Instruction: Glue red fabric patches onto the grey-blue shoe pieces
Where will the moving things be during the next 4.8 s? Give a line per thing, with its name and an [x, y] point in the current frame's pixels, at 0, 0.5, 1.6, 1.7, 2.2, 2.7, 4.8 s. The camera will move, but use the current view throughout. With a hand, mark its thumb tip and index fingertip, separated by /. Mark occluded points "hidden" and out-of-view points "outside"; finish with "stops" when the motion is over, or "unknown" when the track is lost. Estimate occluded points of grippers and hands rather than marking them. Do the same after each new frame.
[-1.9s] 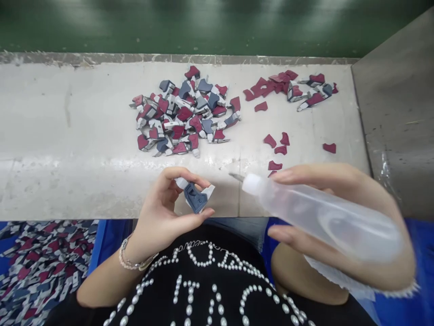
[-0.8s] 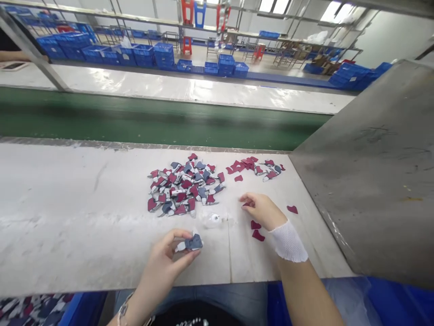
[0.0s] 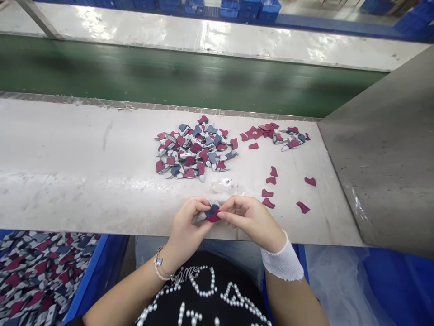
grey-blue shoe piece: [211, 211] [212, 214] [210, 223] [209, 224] [212, 229] [210, 237] hidden
red fabric patch: [214, 216] [215, 215] [214, 224] [214, 226] [215, 235] hidden hidden
pile of red-patched shoe pieces: [195, 149] [195, 149] [195, 149] [195, 149] [195, 149] [195, 149] [184, 151]
left hand: [214, 216]/[209, 212] [217, 221]/[213, 214] [213, 233]/[209, 225] [213, 235]/[207, 227] [214, 242]/[210, 236] [221, 245]/[214, 243] [222, 151]/[220, 136]
right hand: [216, 214]/[219, 216] [220, 211]/[224, 215] [219, 222]/[214, 220] [220, 226]/[212, 222] [217, 224]/[219, 234] [218, 238]/[219, 243] unknown

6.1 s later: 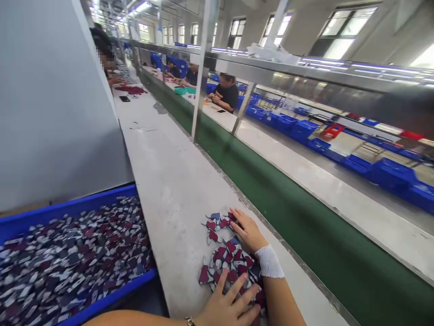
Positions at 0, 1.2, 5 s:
pile of red-patched shoe pieces: [231, 264] [163, 208] hidden
left hand: [251, 310]/[257, 302] [143, 225]/[141, 217] unknown
right hand: [231, 224]/[231, 210] [168, 202]/[171, 192] unknown

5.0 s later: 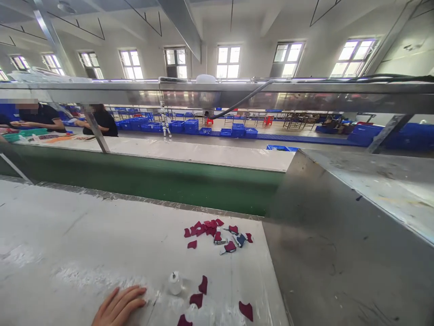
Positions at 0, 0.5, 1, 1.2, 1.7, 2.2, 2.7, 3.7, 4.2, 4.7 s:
clear glue bottle: [175, 283] [177, 276] [157, 253] [153, 256] [143, 260] stops
bunch of red fabric patches: hidden hidden hidden outside [205, 295] [210, 299] [201, 313] [212, 298] stops

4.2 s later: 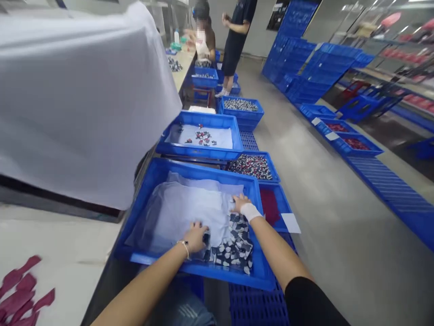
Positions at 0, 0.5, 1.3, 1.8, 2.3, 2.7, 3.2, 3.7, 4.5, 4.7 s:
handful of grey-blue shoe pieces: hidden hidden [230, 242] [229, 242] [225, 235] [177, 245] hidden hidden hidden hidden
left hand: [207, 240]/[206, 229] [216, 247]/[215, 237] [231, 259]/[227, 247] [228, 262]/[225, 260] [219, 261]/[216, 262] [156, 239]/[165, 239] unknown
right hand: [232, 206]/[233, 200] [234, 215]/[235, 211] [231, 221]/[232, 216] [233, 219]/[235, 214] [236, 206]/[237, 203] [180, 251]/[168, 239] unknown

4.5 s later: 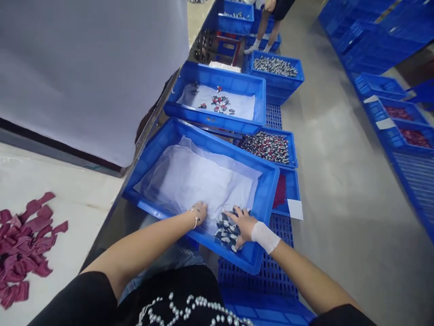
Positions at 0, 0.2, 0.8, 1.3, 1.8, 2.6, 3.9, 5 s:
handful of grey-blue shoe pieces: [229, 228] [229, 227] [237, 222] [230, 213] [229, 214] [223, 202] outside hidden
left hand: [214, 213]/[213, 209] [213, 209]/[212, 205] [238, 241]/[237, 208] [228, 224]/[231, 204] [226, 219]/[230, 206] [215, 201]/[215, 190] outside outside
right hand: [236, 235]/[227, 214] [238, 244]/[223, 215] [237, 222]/[234, 206] [234, 214]/[231, 200] [232, 216]/[230, 202] [231, 210]/[232, 200] outside [197, 244]/[201, 233]

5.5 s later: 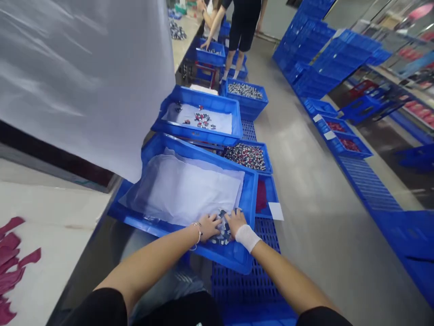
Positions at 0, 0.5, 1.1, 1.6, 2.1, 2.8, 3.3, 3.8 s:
handful of grey-blue shoe pieces: [223, 229] [224, 228] [224, 221] [226, 221] [227, 216] outside hidden hidden
left hand: [217, 240]/[221, 232] [215, 239]/[220, 234] [224, 216]/[225, 210] [230, 215]/[230, 209] [232, 205]/[232, 202] outside unknown
right hand: [227, 226]/[226, 215] [230, 215]/[231, 209] [230, 223]/[230, 217] [224, 234]/[223, 225] [225, 244]/[225, 238] outside unknown

